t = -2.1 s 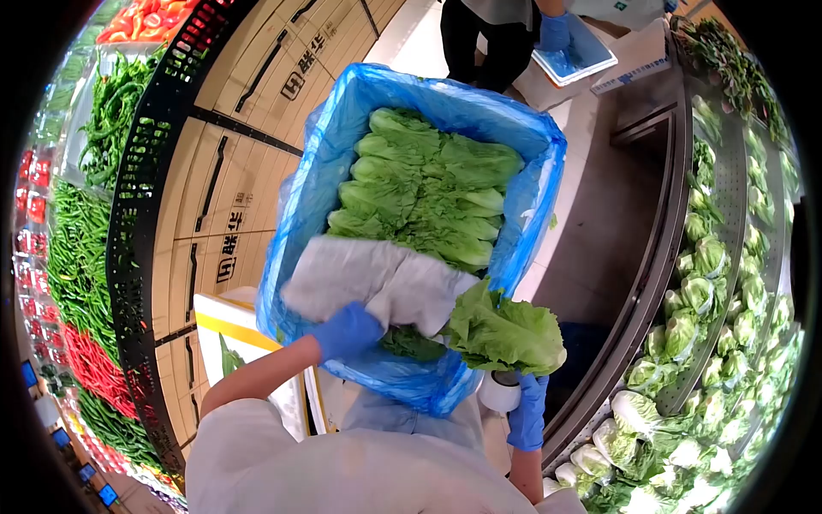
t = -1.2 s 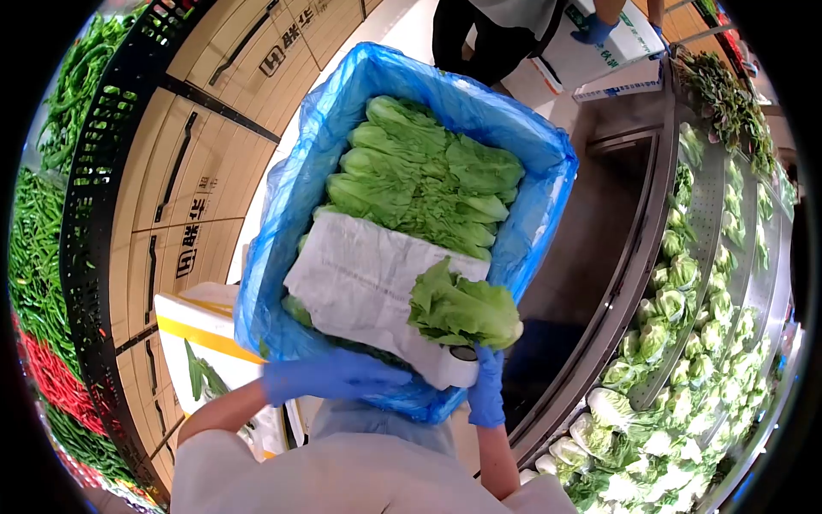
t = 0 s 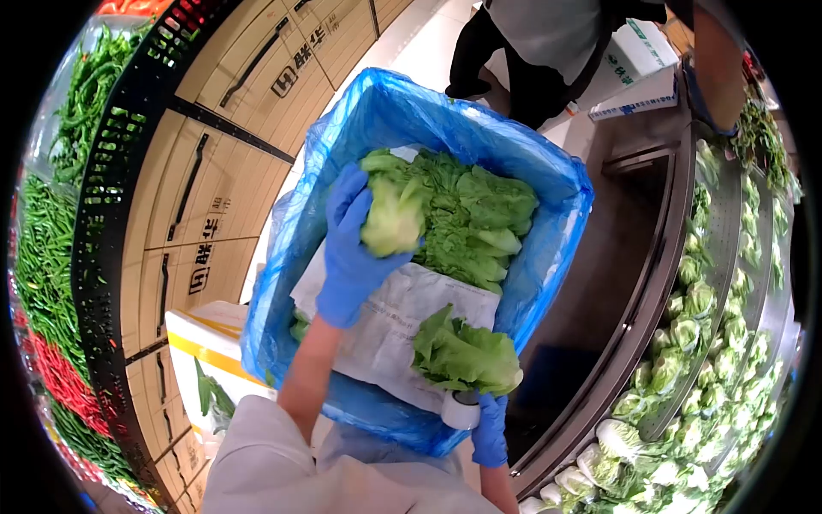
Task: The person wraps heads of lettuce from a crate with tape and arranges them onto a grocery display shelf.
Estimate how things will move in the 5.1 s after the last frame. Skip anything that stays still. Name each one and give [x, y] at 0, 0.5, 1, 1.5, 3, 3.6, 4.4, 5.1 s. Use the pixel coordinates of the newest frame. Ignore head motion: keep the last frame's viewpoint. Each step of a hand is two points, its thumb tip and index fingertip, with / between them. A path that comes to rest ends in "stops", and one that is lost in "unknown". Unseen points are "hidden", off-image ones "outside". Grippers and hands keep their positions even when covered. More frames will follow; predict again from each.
roll of clear tape: [461, 409] [460, 426] [459, 448] [456, 478] outside [385, 469] [410, 415] outside
head of green lettuce: [467, 356] [455, 331] [438, 374] [401, 376] outside outside [428, 478] [408, 448]
head of green lettuce: [392, 206] [408, 350] [402, 420] [339, 383] [304, 512] [338, 498] [355, 471] [376, 445]
left hand: [407, 229]/[363, 182] [432, 382]/[387, 343] [390, 434]/[405, 399] [306, 378]/[338, 350] outside/[330, 475] outside/[380, 473] [339, 512]/[373, 437] [357, 467]/[387, 420]
right hand: [476, 389]/[485, 367] [443, 372]/[472, 340] [437, 418]/[459, 369] [461, 450]/[448, 392] [364, 509]/[348, 499] [373, 438]/[371, 433] [425, 450]/[431, 409] outside

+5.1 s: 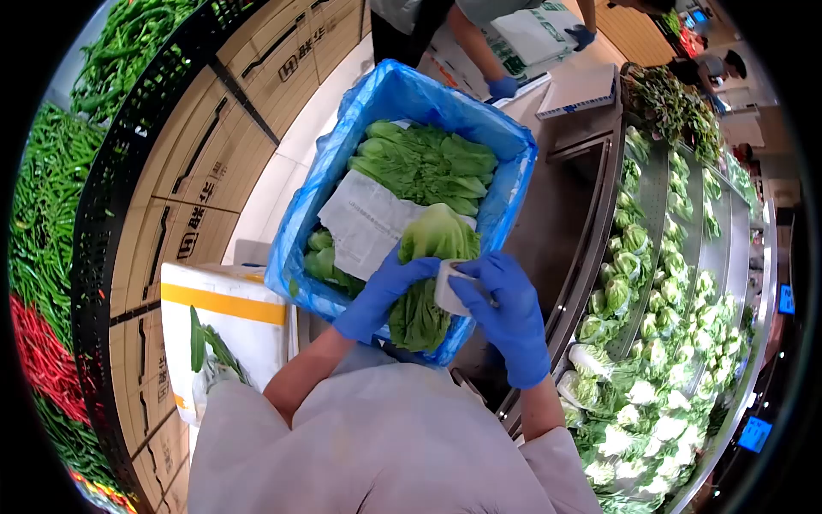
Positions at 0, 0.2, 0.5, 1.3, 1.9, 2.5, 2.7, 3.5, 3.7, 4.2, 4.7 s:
roll of clear tape: [455, 287] [453, 284] [442, 283] [472, 286] [498, 311] [496, 353] [481, 382] [451, 310] [459, 311] [421, 314] [488, 366]
head of green lettuce: [462, 244] [458, 243] [450, 242] [454, 274] [457, 295] [446, 327] [454, 348] hidden hidden hidden [457, 333]
head of green lettuce: [428, 274] [421, 275] [413, 277] [415, 277] [404, 292] [386, 312] [399, 329] [447, 380] [445, 379] [433, 375] [400, 338]
left hand: [432, 260]/[440, 241] [426, 265]/[429, 238] [408, 276]/[420, 238] [425, 274]/[417, 238] [402, 274]/[426, 271] [390, 279]/[422, 283] [406, 299]/[432, 308] [477, 379]/[469, 357] [470, 381]/[462, 346] [447, 360]/[449, 339] [404, 323]/[418, 312]
right hand: [454, 284]/[460, 274] [454, 280]/[462, 269] [441, 284]/[450, 268] [464, 285]/[475, 271] [490, 320]/[493, 276] [501, 378]/[489, 351] [488, 398]/[469, 385] [466, 317]/[442, 313] [474, 324]/[446, 310] [446, 326]/[413, 307] [495, 393]/[474, 368]

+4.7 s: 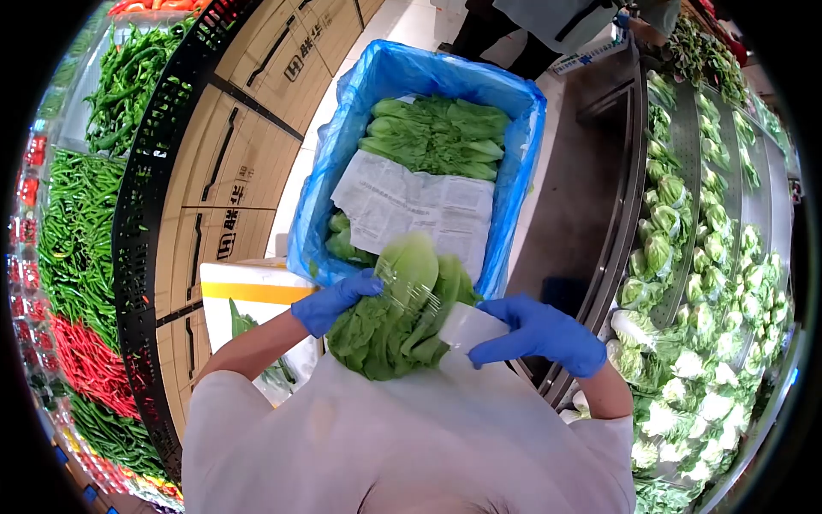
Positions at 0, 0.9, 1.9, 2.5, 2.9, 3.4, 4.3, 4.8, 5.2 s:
roll of clear tape: [471, 332] [459, 271] [446, 296] [505, 316] [493, 275] [481, 238] [483, 256] [554, 314] [564, 347]
head of green lettuce: [450, 298] hidden hidden [468, 295] [504, 314] hidden hidden hidden [540, 314]
head of green lettuce: [389, 305] [446, 357] [445, 368] [418, 282] [443, 293] [477, 308] [465, 317] [490, 287] [491, 279]
left hand: [385, 288]/[412, 279] [470, 358]/[485, 325] [464, 363]/[475, 322] [413, 279]/[437, 268] [428, 289]/[450, 269] [483, 332]/[472, 271] [475, 305]/[488, 268] [496, 275]/[505, 274] [483, 275]/[504, 254]
right hand: [473, 361]/[460, 334] [474, 290]/[455, 267] [463, 338]/[439, 291] [499, 340]/[493, 322] [509, 339]/[490, 304] [494, 247]/[477, 242] [494, 290]/[469, 263] [559, 340]/[544, 294] [554, 369]/[552, 335]

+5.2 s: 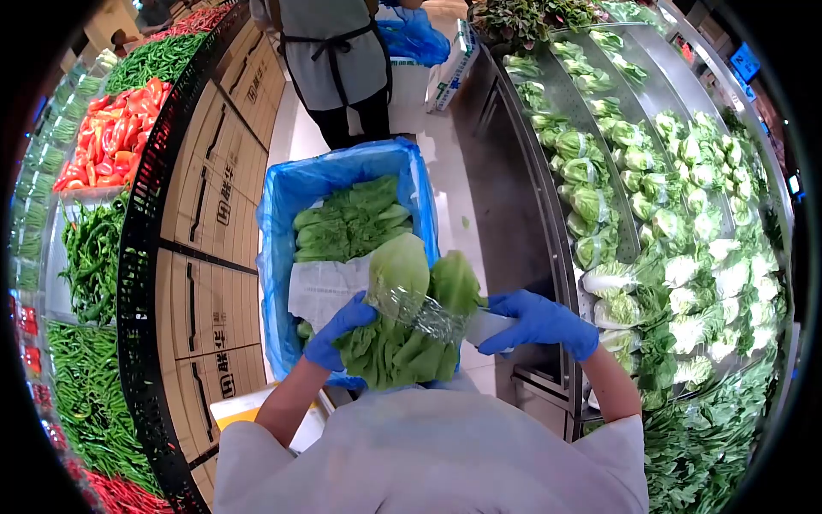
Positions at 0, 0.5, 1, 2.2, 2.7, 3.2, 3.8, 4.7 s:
roll of clear tape: [489, 330] [453, 293] [410, 272] [458, 299] [461, 297] [478, 280] [516, 312] [692, 298]
head of green lettuce: [446, 315] [482, 360] hidden [437, 293] [436, 292] [438, 300] [469, 320] [613, 302]
head of green lettuce: [389, 308] [410, 357] [428, 351] [403, 307] [411, 311] [396, 309] [428, 319] [581, 287]
left hand: [370, 307]/[398, 287] [392, 365]/[423, 324] [422, 370]/[407, 325] [384, 301]/[405, 276] [421, 311]/[421, 283] [389, 292]/[407, 285] [416, 294]/[442, 289] [601, 248]/[602, 247]
right hand: [484, 351]/[479, 327] [464, 336]/[448, 298] [430, 286]/[420, 268] [444, 315]/[452, 285] [451, 314]/[452, 287] [462, 281]/[468, 256] [504, 313]/[516, 296] [710, 291]/[678, 265]

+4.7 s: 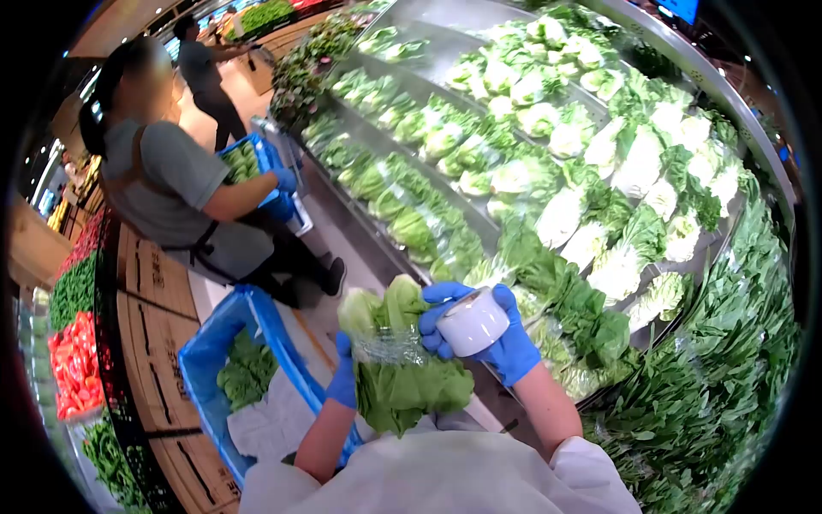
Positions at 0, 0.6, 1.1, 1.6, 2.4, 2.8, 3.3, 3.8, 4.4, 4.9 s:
roll of clear tape: [471, 323] [553, 225] [564, 208] [532, 165] [515, 138] [502, 91] [488, 88] [399, 126] [302, 279] [297, 318]
head of green lettuce: [420, 353] [474, 86] [531, 69] [493, 16] [518, 16] [518, 19] [518, 19] [518, 19] hidden hidden
head of green lettuce: [376, 357] [453, 125] [505, 71] [474, 24] [509, 20] [509, 20] [509, 20] [509, 20] hidden hidden
left hand: [349, 321]/[374, 306] [468, 137]/[453, 74] [535, 73]/[555, 74] [471, 25]/[489, 20] [500, 14]/[523, 10] outside [454, 67]/[457, 58] [388, 158]/[379, 136] [278, 385]/[277, 388] [236, 392]/[227, 390]
right hand: [500, 292]/[427, 291] [571, 211]/[547, 209] [584, 201]/[564, 199] [550, 156]/[531, 159] [528, 133]/[520, 135] [519, 84]/[505, 89] [503, 77]/[494, 85] [412, 113]/[409, 118] [290, 267]/[288, 280] [281, 308]/[286, 319]

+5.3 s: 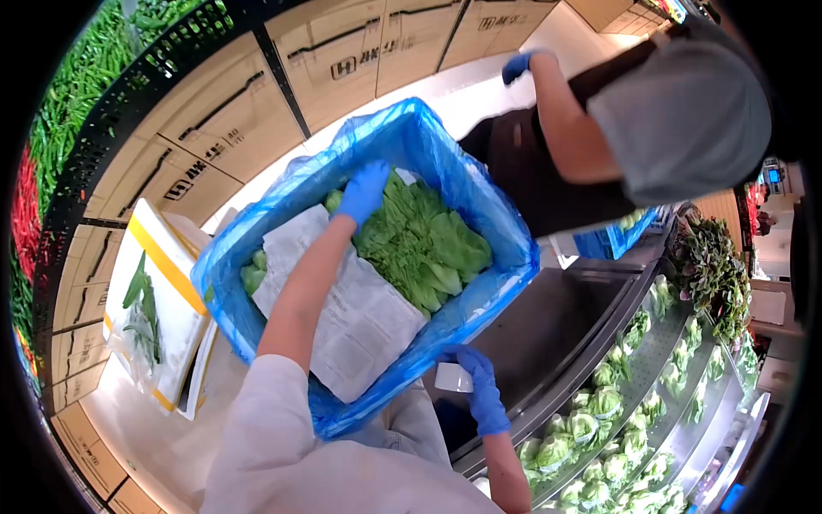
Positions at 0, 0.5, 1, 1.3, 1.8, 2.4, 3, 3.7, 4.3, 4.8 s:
roll of clear tape: [453, 378] [422, 317] [401, 189] [403, 203] [407, 211] [444, 261] [408, 190] [415, 199] [427, 275] [417, 198]
head of green lettuce: [369, 208] [369, 208] [365, 217] [354, 212] [339, 201] [352, 213] [352, 235] [315, 238] [355, 258] [323, 266]
head of green lettuce: [402, 195] [402, 195] [383, 180] [384, 182] [396, 184] [399, 183] [391, 185] [410, 190] [418, 266] [413, 196]
left hand: [379, 183]/[385, 170] [365, 202]/[349, 185] [385, 182]/[356, 182] [382, 194]/[353, 183] [346, 201]/[341, 195] [358, 206]/[328, 200] [369, 245]/[338, 219] [332, 260]/[297, 230] [370, 283]/[354, 234] [336, 249]/[316, 230]
right hand: [462, 356]/[448, 349] [426, 295]/[415, 291] [386, 170]/[389, 161] [385, 189]/[393, 171] [395, 197]/[404, 170] [445, 240]/[445, 230] [384, 171]/[406, 163] [394, 187]/[411, 172] [410, 289]/[410, 243] [394, 187]/[408, 167]

